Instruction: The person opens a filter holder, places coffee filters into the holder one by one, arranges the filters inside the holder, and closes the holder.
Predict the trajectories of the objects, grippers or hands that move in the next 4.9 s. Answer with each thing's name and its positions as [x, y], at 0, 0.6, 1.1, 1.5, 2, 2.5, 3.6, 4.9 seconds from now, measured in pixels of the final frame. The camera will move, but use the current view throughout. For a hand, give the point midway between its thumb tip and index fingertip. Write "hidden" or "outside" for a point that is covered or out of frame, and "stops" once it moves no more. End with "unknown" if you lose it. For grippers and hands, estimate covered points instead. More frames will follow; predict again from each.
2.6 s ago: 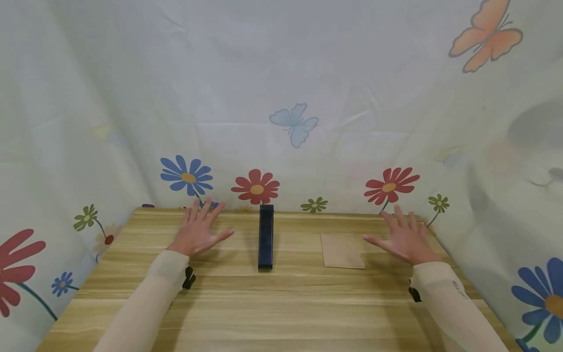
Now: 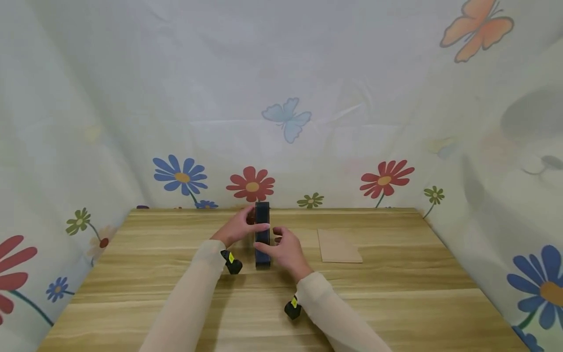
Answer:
black filter holder with translucent hinged lid: [262, 235] [262, 235] [262, 236] [263, 236] [265, 235] [269, 238] [280, 258] [276, 279]
left hand: [270, 214] [272, 217] [273, 217] [273, 216] [272, 216] [275, 219] [277, 247] [271, 278]
right hand: [270, 234] [265, 235] [265, 237] [264, 238] [267, 240] [273, 244] [287, 266] [284, 282]

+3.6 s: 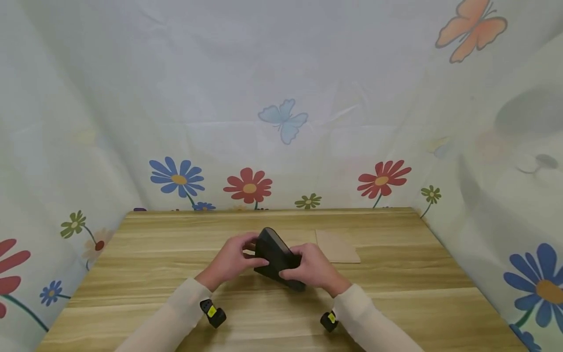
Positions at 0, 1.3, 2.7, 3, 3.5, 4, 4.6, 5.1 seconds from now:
black filter holder with translucent hinged lid: [278, 259] [275, 280] stops
left hand: [275, 249] [269, 279] stops
right hand: [285, 267] [283, 284] [284, 282] [284, 281] [276, 275] [258, 262] [257, 264] [264, 259]

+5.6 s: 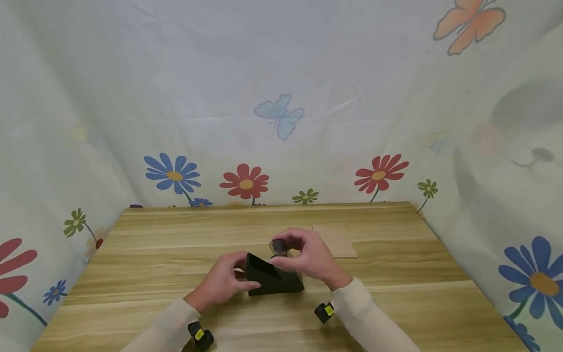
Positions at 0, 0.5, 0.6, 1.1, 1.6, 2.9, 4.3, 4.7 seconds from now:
right hand: [276, 250] [300, 244] [305, 243] [323, 246] [333, 251] [337, 250] [332, 227] [332, 230]

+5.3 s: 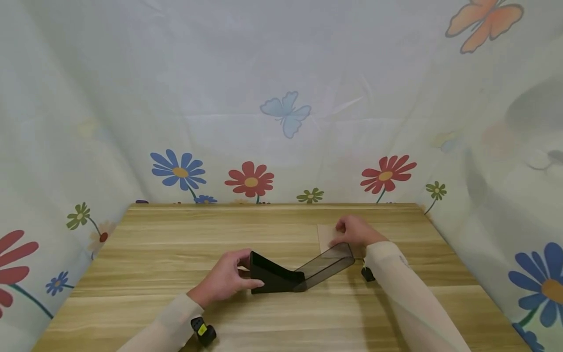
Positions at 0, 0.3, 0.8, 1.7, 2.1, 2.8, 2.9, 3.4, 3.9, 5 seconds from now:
brown paper coffee filter: [331, 239] [331, 239] [331, 239] [331, 239] [331, 239] [331, 239] [331, 239] [331, 240] [332, 238] [340, 231]
right hand: [336, 234] [336, 235] [334, 234] [340, 235] [339, 234] [335, 230] [336, 230] [335, 230] [339, 229] [343, 222]

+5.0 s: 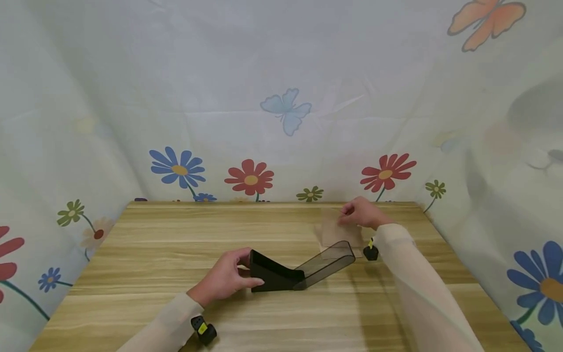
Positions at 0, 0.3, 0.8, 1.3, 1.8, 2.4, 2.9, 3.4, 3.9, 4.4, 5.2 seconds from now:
brown paper coffee filter: [340, 230] [339, 226] [337, 219] [323, 215] [304, 230] [291, 246] [285, 258] [281, 265] [279, 266] [277, 268] [273, 268]
right hand: [343, 220] [344, 217] [345, 213] [335, 210] [316, 224] [299, 240] [291, 250] [287, 258] [286, 263] [285, 267] [281, 271]

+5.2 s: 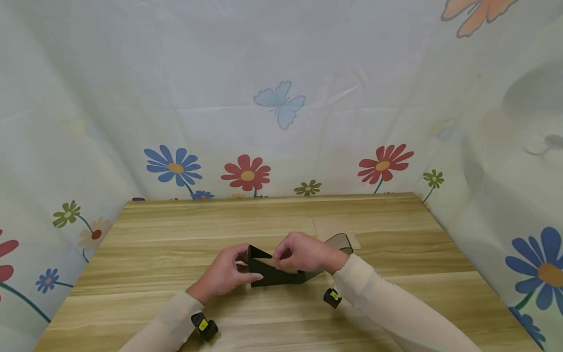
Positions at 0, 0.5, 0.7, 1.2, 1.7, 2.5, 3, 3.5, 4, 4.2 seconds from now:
brown paper coffee filter: [333, 232] [333, 232] [333, 232] [333, 232] [333, 232] [333, 232] [333, 232] [326, 223] stops
right hand: [280, 265] [280, 271] [281, 269] [296, 232] [322, 209] [330, 221] [329, 226] stops

